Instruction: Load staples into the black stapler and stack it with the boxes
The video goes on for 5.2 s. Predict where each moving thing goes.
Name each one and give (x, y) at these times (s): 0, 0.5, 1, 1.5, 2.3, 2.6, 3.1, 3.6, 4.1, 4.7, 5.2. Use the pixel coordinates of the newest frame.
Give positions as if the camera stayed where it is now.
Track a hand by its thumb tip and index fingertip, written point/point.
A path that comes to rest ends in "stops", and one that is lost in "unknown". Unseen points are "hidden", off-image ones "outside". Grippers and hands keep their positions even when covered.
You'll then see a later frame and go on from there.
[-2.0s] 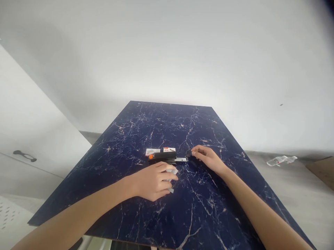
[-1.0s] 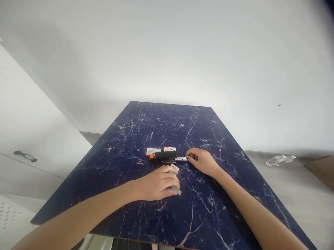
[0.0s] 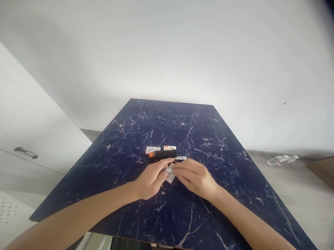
black stapler with orange button: (164, 155) (167, 155) (167, 155) (168, 155) (169, 150) (173, 153) (174, 152) (179, 153) stops
strip of silver staples: (169, 170) (180, 157) (180, 157) (181, 157) hidden hidden hidden hidden hidden hidden hidden
flat red and white staple box: (171, 177) (171, 177) (171, 177) (171, 177) (170, 174) (168, 202) (168, 204) (169, 177) (172, 166) (170, 161) (170, 164)
flat red and white staple box: (153, 149) (153, 149) (153, 149) (153, 149) (153, 149) (153, 149) (164, 160) (169, 161) (170, 170) stops
left hand: (166, 170)/(174, 159) (158, 156)/(162, 156) (162, 160)/(167, 162) (161, 161)/(167, 154) (167, 158)/(167, 145) (166, 160)/(169, 148) (164, 169)/(169, 157) (164, 165)/(171, 160) (166, 165)/(168, 161) (171, 171)/(167, 165) (169, 174)/(169, 163)
right hand: (180, 173)/(172, 171) (187, 159)/(183, 159) (187, 159)/(183, 158) (189, 157)/(187, 158) (175, 172)/(174, 168) (175, 176)/(174, 178) (171, 185)/(167, 168) (171, 187)/(164, 176) (179, 166)/(177, 153) (180, 167)/(176, 154) (180, 168)/(179, 150)

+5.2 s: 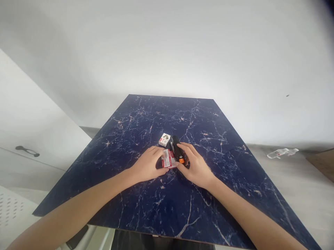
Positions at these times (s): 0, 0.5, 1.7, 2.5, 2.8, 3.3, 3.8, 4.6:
black stapler with orange button: (177, 149) (175, 151) (173, 150) (173, 150) (182, 145) (240, 133) (242, 137) (242, 137)
flat red and white staple box: (169, 159) (167, 160) (165, 159) (165, 159) (175, 156) (232, 143) stops
flat red and white staple box: (168, 166) (168, 167) (164, 167) (165, 167) (176, 163) hidden hidden (231, 149)
small white picture box: (164, 140) (164, 140) (164, 144) (165, 145) (174, 142) (230, 133) (229, 133) (225, 134)
left hand: (168, 169)/(167, 159) (168, 169)/(170, 153) (163, 155)/(168, 142) (163, 172)/(167, 140) (174, 168)/(174, 136) (237, 154)/(228, 127) (217, 147)/(215, 142) (167, 162)/(159, 167)
right hand: (179, 163)/(177, 145) (176, 166)/(175, 148) (174, 165)/(174, 147) (174, 165)/(174, 147) (185, 158)/(184, 142) (237, 137)/(239, 137) (224, 132)/(220, 128) (178, 159)/(184, 164)

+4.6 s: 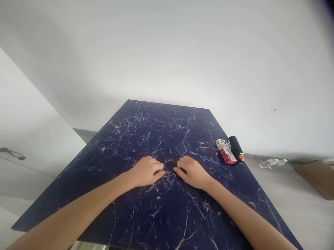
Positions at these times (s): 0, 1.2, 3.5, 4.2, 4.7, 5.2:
right hand: (175, 168)/(181, 173) (177, 169)/(182, 173) (177, 170)/(181, 173) (177, 169)/(181, 173) (203, 146)/(203, 149) (232, 149)/(239, 150)

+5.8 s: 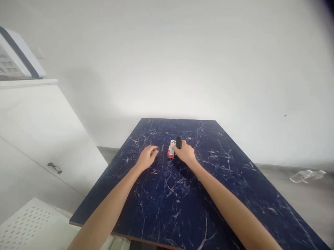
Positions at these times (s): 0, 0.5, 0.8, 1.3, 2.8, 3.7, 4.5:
black stapler with orange button: (178, 144) (150, 143) (151, 144) (146, 145) (145, 146) (148, 145) (141, 143)
flat red and white staple box: (171, 152) (145, 146) (142, 148) hidden (141, 142) (151, 150) hidden
flat red and white staple box: (170, 157) hidden hidden hidden hidden hidden (135, 144)
small white picture box: (173, 144) (148, 140) (147, 141) (148, 139) (149, 139) (151, 140) (146, 138)
left hand: (156, 151)/(158, 148) (146, 149)/(147, 146) (147, 150)/(148, 148) (144, 150)/(143, 145) (137, 147)/(139, 144) (149, 153)/(147, 155) (154, 151)/(157, 151)
right hand: (175, 147)/(180, 143) (155, 139)/(155, 137) (158, 143)/(155, 140) (160, 143)/(155, 143) (157, 144)/(153, 143) (158, 143)/(154, 139) (163, 137)/(159, 137)

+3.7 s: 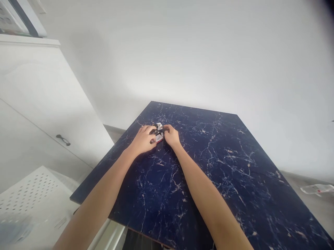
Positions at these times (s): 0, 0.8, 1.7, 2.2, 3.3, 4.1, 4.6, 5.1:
black stapler with orange button: (156, 132) (148, 129) (148, 129) (148, 129) (148, 129) (148, 129) (149, 128) (165, 135)
flat red and white staple box: (159, 138) hidden (156, 132) (156, 132) (156, 132) (156, 133) (157, 133) (170, 141)
small white picture box: (159, 126) (154, 123) (154, 123) (154, 123) (154, 123) (154, 123) (156, 123) (177, 129)
left hand: (156, 141)/(154, 143) (162, 140)/(165, 140) (192, 150)/(194, 151) (192, 150)/(193, 151) (192, 148)/(193, 150) (170, 123)/(174, 124) (153, 119)/(155, 120) (172, 129)/(175, 129)
right hand: (167, 131)/(163, 126) (174, 125)/(168, 125) (190, 147)/(186, 138) (189, 148)/(186, 138) (189, 146)/(186, 136) (189, 146)/(183, 144) stops

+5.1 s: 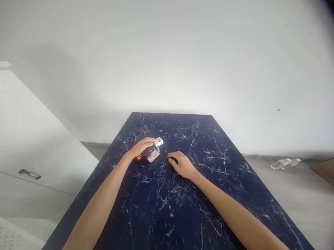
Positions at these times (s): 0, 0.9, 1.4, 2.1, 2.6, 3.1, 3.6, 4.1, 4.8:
black stapler with orange button: (147, 151) (174, 172) (174, 172) (172, 174) (173, 167) stops
strip of silver staples: hidden hidden hidden (187, 173) (187, 174) (187, 174) (187, 177) (181, 178) (188, 166)
flat red and white staple box: (153, 156) (179, 180) stops
small white picture box: (159, 142) (193, 161) (193, 161) (198, 162) stops
left hand: (153, 144)/(157, 142) (182, 166)/(188, 164) (182, 167)/(186, 164) (166, 181)/(172, 165) (165, 173)/(167, 157) (166, 172)/(168, 160) (165, 172)/(167, 161) (175, 180)/(182, 174) (168, 170)/(172, 163)

